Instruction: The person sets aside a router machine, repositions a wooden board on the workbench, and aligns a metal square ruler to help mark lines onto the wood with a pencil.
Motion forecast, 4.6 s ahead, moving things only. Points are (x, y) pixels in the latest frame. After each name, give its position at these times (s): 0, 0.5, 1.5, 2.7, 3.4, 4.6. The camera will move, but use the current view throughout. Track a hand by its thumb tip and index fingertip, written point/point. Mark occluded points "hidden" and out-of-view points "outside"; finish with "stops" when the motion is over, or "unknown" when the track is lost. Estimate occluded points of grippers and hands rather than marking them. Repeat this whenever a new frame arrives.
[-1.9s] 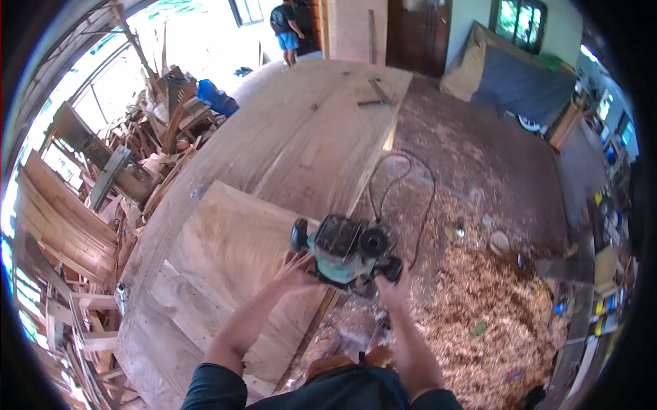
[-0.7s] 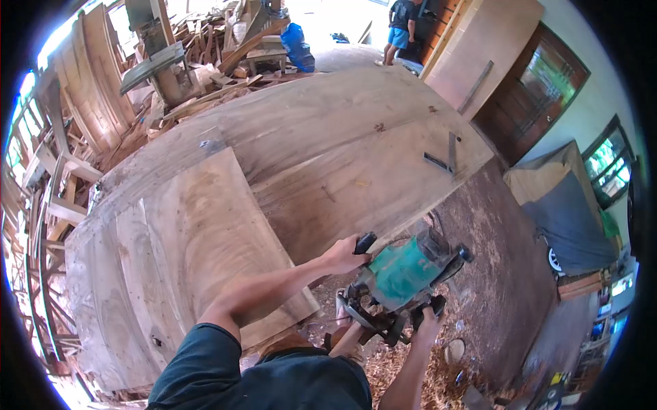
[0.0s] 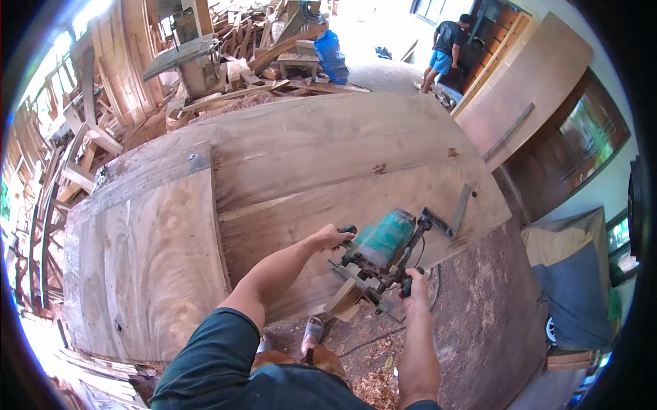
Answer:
green router machine with wooden fence: (378, 254) (379, 250) (378, 216) (371, 223) stops
wide wooden board: (154, 261) (154, 261) (154, 261) (154, 261) (142, 293) (154, 278)
metal square ruler with black handle: (460, 213) (460, 213) (460, 213) hidden hidden (436, 216)
left hand: (354, 235)/(340, 245) (357, 230)/(348, 239) (262, 301)/(255, 291) (154, 364)/(158, 364) (136, 353)/(142, 359) (267, 357)/(268, 353)
right hand: (408, 268)/(408, 272) (413, 260)/(413, 265) (417, 212)/(405, 221) (231, 309)/(239, 290) (206, 319)/(217, 297) (440, 234)/(444, 232)

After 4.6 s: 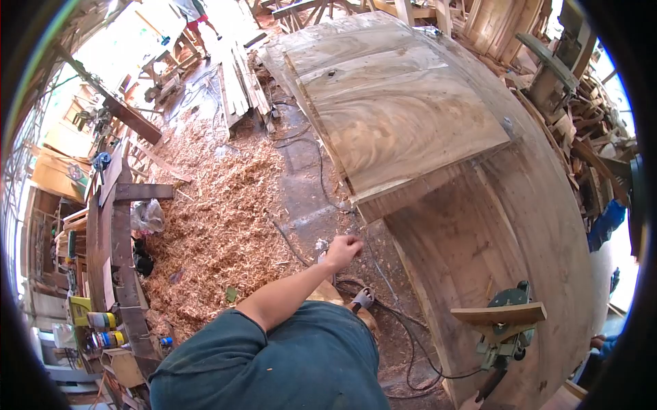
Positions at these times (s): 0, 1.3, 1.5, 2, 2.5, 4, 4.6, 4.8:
metal square ruler with black handle: (491, 385) (470, 409) outside (317, 320) (312, 187) (297, 180) (356, 255) (370, 263)
left hand: (361, 243)/(364, 243) (322, 289)/(319, 284) (335, 287)/(331, 282) (341, 270)/(340, 295) (314, 190)/(316, 198) (305, 188)/(307, 180) (359, 257)/(363, 262) (373, 262)/(376, 265)
right hand: (480, 392)/(480, 396) outside outside (294, 330)/(318, 326) (257, 254)/(261, 235) (398, 175)/(408, 162) (407, 197)/(423, 183) (406, 197)/(419, 183)

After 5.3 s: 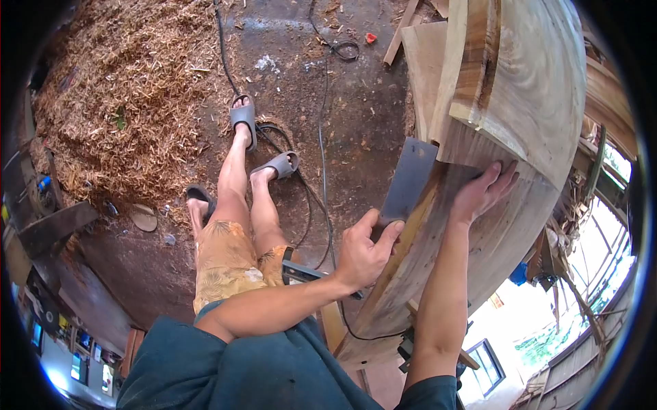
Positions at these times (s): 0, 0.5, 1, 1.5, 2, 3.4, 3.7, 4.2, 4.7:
metal square ruler with black handle: (392, 215) (397, 212) (399, 213) (402, 217) (344, 164) (413, 58) (395, 57) (398, 44) (402, 48)
left hand: (401, 223)/(391, 232) (407, 221)/(396, 230) (408, 224)/(401, 230) (412, 225)/(406, 233) (355, 184)/(344, 164) (435, 104)/(448, 54) (465, 119)/(471, 70) (467, 111)/(474, 59) (466, 112)/(472, 63)

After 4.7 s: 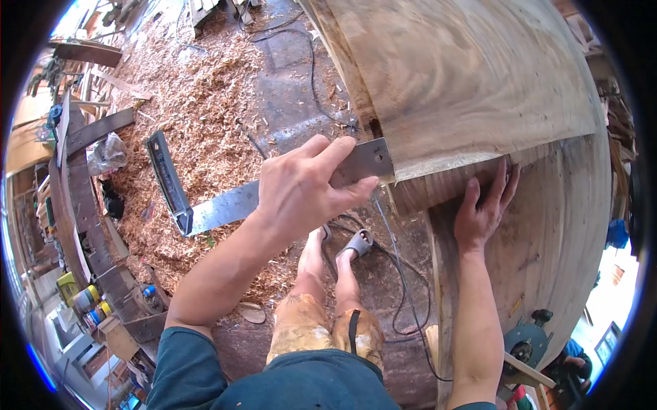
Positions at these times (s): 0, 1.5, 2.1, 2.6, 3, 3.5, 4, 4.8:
metal square ruler with black handle: (285, 191) (252, 144) (364, 258) (385, 253) (388, 252) (389, 250) stops
left hand: (367, 185)/(350, 144) (352, 126)/(330, 92) (378, 234)/(371, 246) (394, 225)/(390, 240) stops

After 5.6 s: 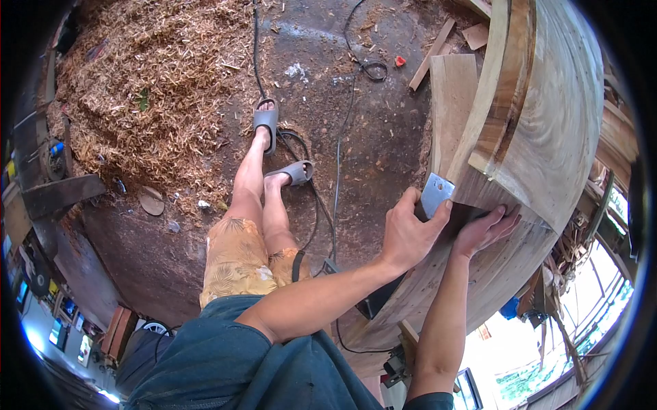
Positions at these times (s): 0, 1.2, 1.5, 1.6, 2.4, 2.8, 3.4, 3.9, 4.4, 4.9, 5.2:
metal square ruler with black handle: (419, 218) (439, 142) (454, 143) (431, 160) (333, 135) (373, 142) (398, 150) (431, 160) (436, 162) stops
left hand: (448, 203)/(426, 211) (460, 161)/(449, 143) (469, 173)/(459, 147) (443, 190)/(439, 164) (366, 213)/(384, 183) (390, 164)/(387, 152) (408, 170)/(414, 161) (437, 183)/(460, 156) (441, 183)/(460, 159) (444, 182)/(464, 162) (445, 176)/(463, 156)

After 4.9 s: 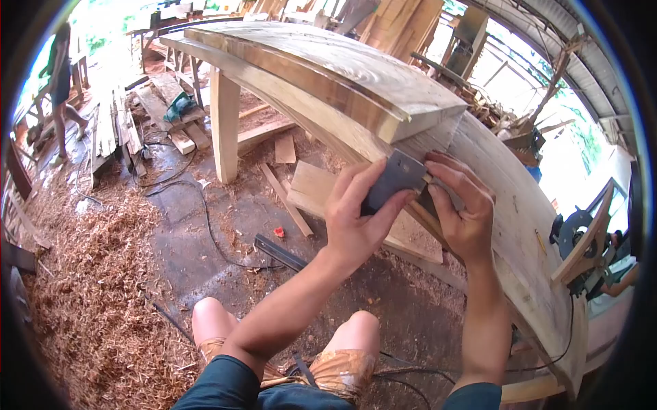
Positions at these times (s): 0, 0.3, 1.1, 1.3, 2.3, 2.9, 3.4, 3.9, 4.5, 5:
short yellow pencil: (540, 242) (540, 242) (540, 242) (540, 242) hidden hidden (483, 123) (446, 123) (469, 109) hidden
right hand: (435, 185)/(430, 165) (432, 186)/(427, 165) (429, 187)/(424, 168) (435, 189)/(429, 171) (536, 234)/(539, 231) (532, 193)/(535, 188) (459, 127)/(457, 128) (420, 128)/(411, 113) (448, 99)/(446, 99) (434, 138)/(439, 128)

